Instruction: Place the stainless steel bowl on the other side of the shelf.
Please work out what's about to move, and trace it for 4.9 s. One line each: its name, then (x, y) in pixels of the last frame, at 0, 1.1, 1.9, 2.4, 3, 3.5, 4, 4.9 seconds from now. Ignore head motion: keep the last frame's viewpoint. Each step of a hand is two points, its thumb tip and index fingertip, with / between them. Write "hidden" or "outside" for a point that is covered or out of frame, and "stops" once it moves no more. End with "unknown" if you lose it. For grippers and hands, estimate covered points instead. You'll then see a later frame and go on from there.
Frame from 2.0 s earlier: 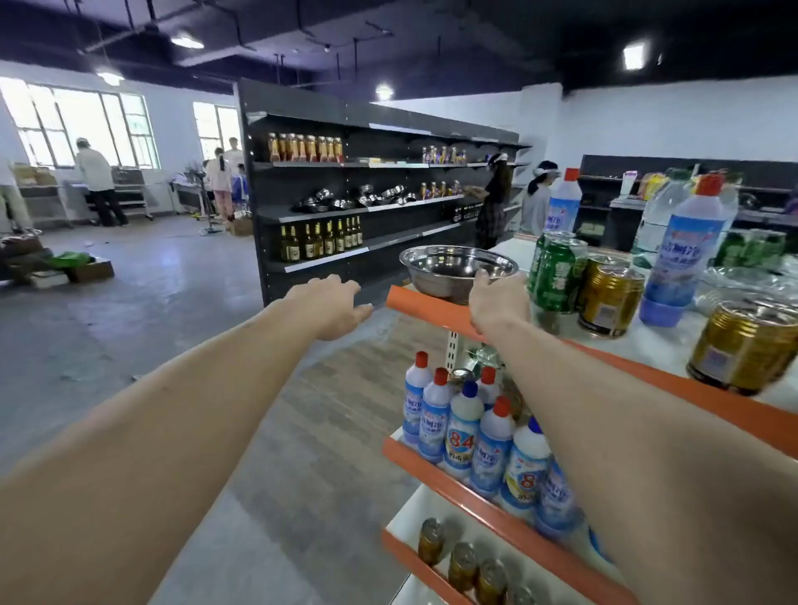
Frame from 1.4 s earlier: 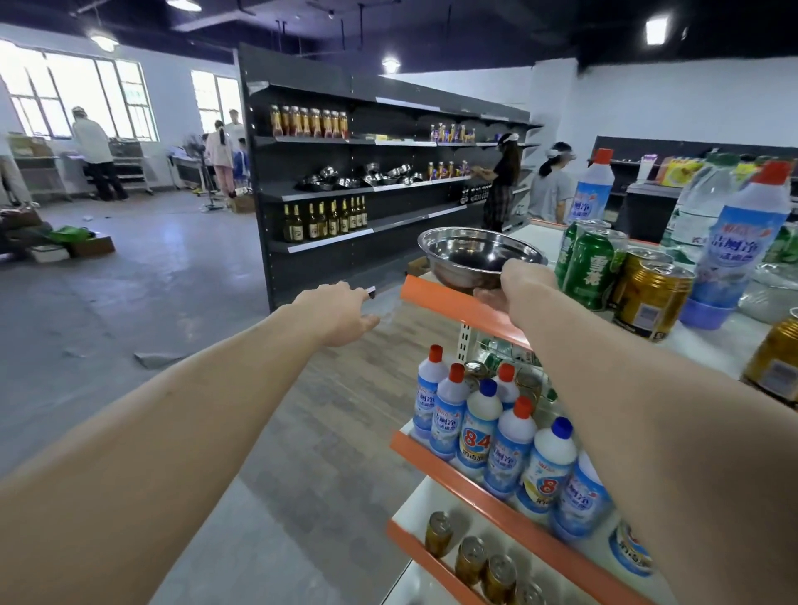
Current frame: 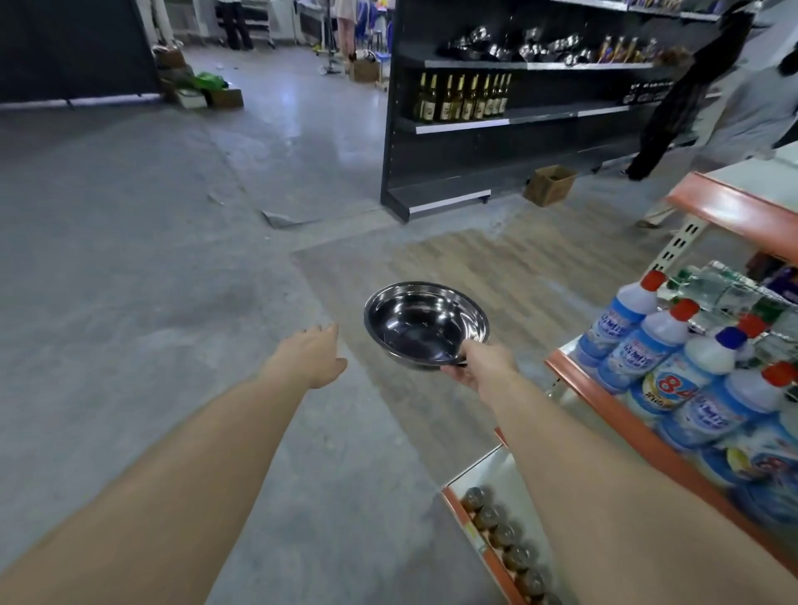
stainless steel bowl: (425, 324) (452, 187) (470, 119) (505, 110) (507, 87) (498, 55) (485, 50) (450, 43)
left hand: (342, 357)/(329, 332) (405, 187)/(399, 179) (439, 126)/(435, 124) (478, 111)/(474, 109) (482, 90)/(477, 87) (474, 65)/(469, 61) (470, 59)/(462, 56) (444, 52)/(435, 48)
right hand: (459, 356)/(458, 349) (468, 207)/(469, 209) (485, 139)/(485, 134) (516, 126)/(516, 126) (518, 99)/(516, 102) (508, 65)/(506, 68) (496, 54)/(495, 60) (460, 48)/(458, 52)

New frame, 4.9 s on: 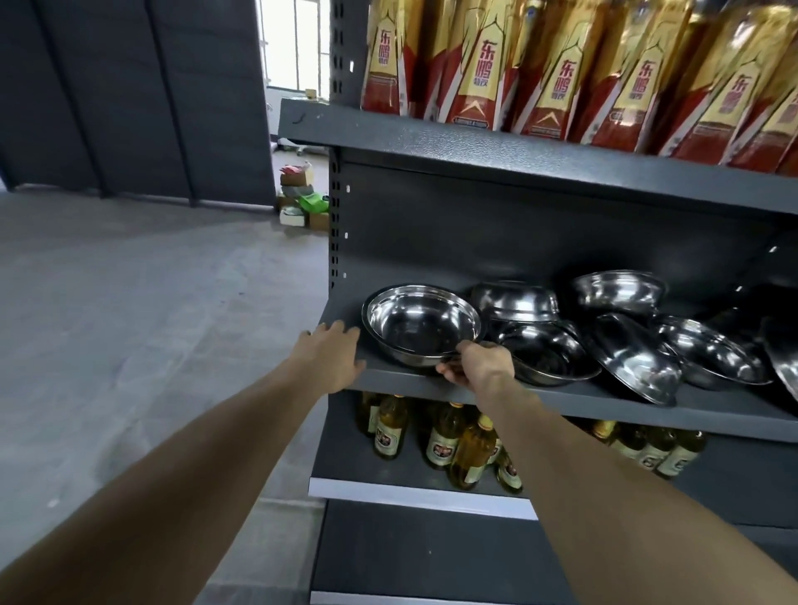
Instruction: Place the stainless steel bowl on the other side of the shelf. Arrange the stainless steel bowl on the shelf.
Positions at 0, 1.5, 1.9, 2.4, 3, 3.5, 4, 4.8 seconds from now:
stainless steel bowl: (514, 302) (527, 300) (522, 301) (525, 279) (523, 280) (522, 289) (443, 292) (424, 321)
left hand: (364, 360)/(353, 328) (510, 285)/(488, 285) (513, 277)/(481, 287) (513, 249)/(482, 257) (481, 251)/(468, 257) (468, 264)/(450, 250) (380, 279)/(367, 266) (421, 284)/(405, 281)
right hand: (460, 349)/(454, 354) (570, 300)/(576, 300) (548, 293)/(562, 306) (544, 285)/(565, 276) (607, 267)/(583, 279) (576, 300)/(572, 291) (494, 309)/(486, 303) (479, 316)/(475, 326)

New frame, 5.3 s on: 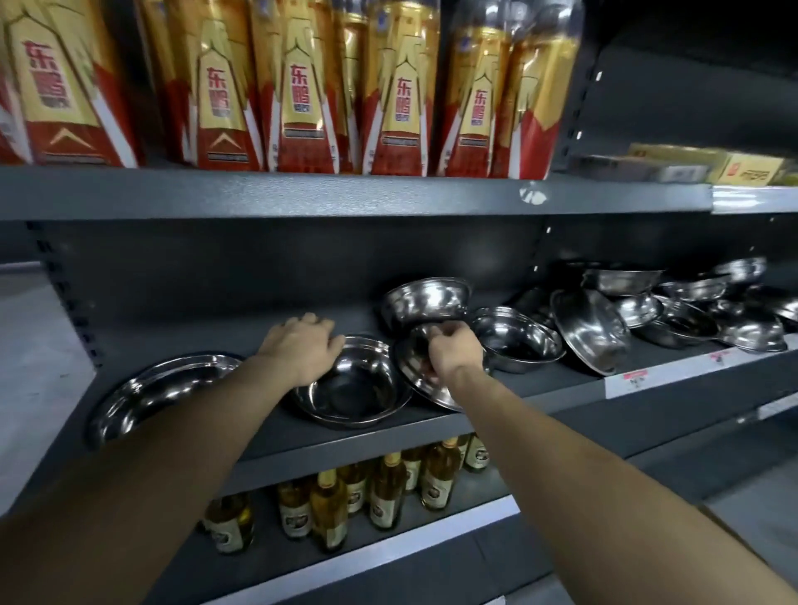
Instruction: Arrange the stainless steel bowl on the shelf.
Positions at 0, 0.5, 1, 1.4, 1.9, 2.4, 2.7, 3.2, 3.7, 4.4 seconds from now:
stainless steel bowl: (426, 303) (426, 303) (426, 303) (426, 303) (432, 300) (428, 302) (426, 292) (299, 319) (187, 391) (187, 409)
stainless steel bowl: (426, 368) (454, 365) stops
left hand: (342, 333)/(329, 324) (437, 335)/(409, 322) (396, 329)/(367, 321) (407, 328)/(380, 320) (408, 315)/(385, 318) (393, 312)/(370, 318) (368, 308)/(347, 310) (206, 342)/(185, 333) (89, 391)/(72, 387) (160, 386)/(146, 385)
right hand: (432, 327)/(438, 328) (489, 347)/(489, 377) (468, 323)/(470, 339) (482, 321)/(484, 331) (476, 270)/(471, 295) (468, 277)/(465, 289) (473, 272)/(466, 286) (334, 330)/(334, 330) (234, 396)/(226, 398) (255, 416)/(255, 421)

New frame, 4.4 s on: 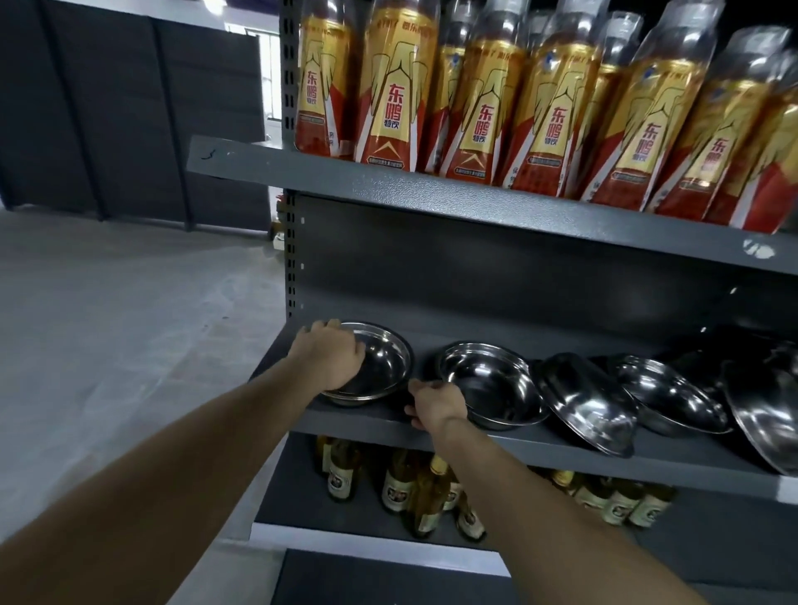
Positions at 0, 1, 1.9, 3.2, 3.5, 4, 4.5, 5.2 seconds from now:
stainless steel bowl: (589, 402) (601, 404) (590, 346) (608, 363) (551, 350) (497, 379) (500, 382) (490, 388)
left hand: (360, 337)/(343, 335) (601, 382)/(571, 359) (593, 325)/(554, 300) (539, 358)/(522, 345) (472, 349)/(454, 332) (448, 354)/(435, 339) (476, 359)/(467, 345) (610, 390)/(602, 378)
right hand: (414, 384)/(410, 389) (654, 421)/(645, 431) (616, 387)/(630, 376) (675, 393)/(656, 391) (607, 380)/(596, 376) (553, 404)/(541, 399) (553, 399)/(558, 395) (718, 455)/(704, 460)

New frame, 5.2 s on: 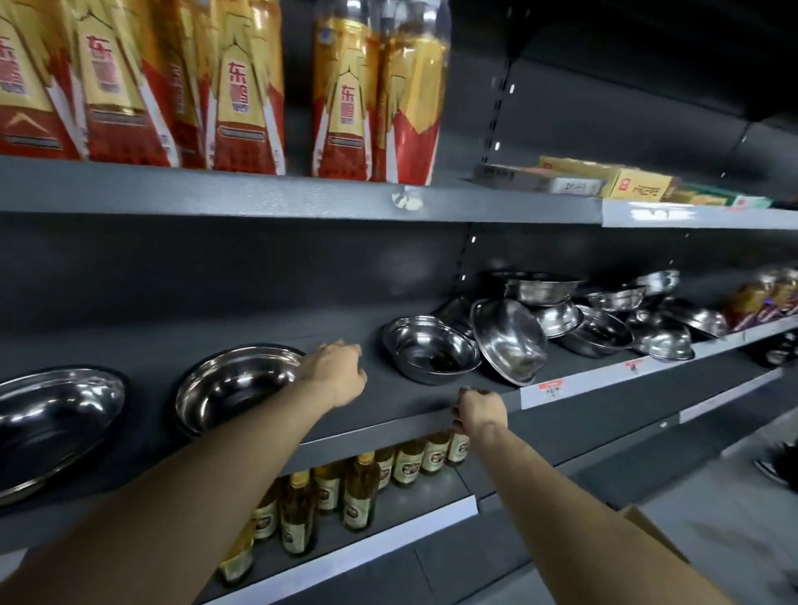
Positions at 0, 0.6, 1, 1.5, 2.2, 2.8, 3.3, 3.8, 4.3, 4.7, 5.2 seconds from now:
stainless steel bowl: (539, 288) (539, 288) (539, 288) (544, 284) (506, 268) (310, 336) (264, 386) stops
left hand: (360, 365)/(359, 353) (498, 339)/(482, 325) (491, 323)/(472, 311) (512, 308)/(492, 294) (462, 301)/(442, 286) (249, 342)/(230, 320) (203, 385)/(178, 370) (265, 376)/(248, 359) (402, 352)/(387, 346) (482, 327)/(462, 319) (512, 329)/(481, 314)
right hand: (462, 394)/(454, 401) (555, 349)/(551, 365) (569, 298)/(559, 317) (551, 275)/(541, 299) (534, 283)/(522, 297) (359, 348)/(355, 358) (318, 385)/(321, 405) (343, 391)/(348, 403) (476, 340)/(475, 353) (550, 322)/(547, 328) (544, 321)/(536, 341)

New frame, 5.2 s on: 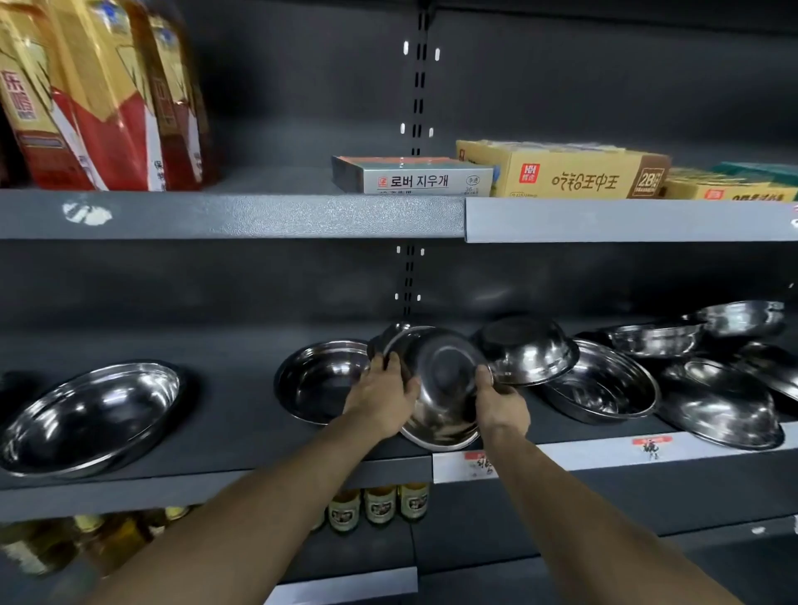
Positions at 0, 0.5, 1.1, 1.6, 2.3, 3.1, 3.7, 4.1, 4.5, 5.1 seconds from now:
stainless steel bowl: (439, 385) (409, 347) (295, 341) (310, 357) (330, 377) (325, 381) (321, 376) stops
small stainless steel bowl: (388, 341) (388, 341) (388, 341) (388, 341) (388, 341) (388, 341) (434, 360) (435, 362) (438, 362) (445, 364)
left hand: (417, 375)/(393, 349) (363, 326)/(356, 319) (204, 311)/(197, 302) (243, 329)/(239, 326) (279, 366)/(283, 366) (279, 364)/(277, 360) (347, 369)/(341, 366) (395, 364)/(383, 353) (427, 347)/(403, 335) (431, 357)/(405, 342)
right hand: (485, 366)/(484, 391) (464, 327)/(470, 346) (350, 342)/(351, 335) (368, 333)/(359, 357) (372, 372)/(380, 382) (359, 396)/(372, 392) (429, 397)/(433, 395) (463, 388)/(470, 389) (468, 369)/(465, 388) (459, 373)/(482, 381)

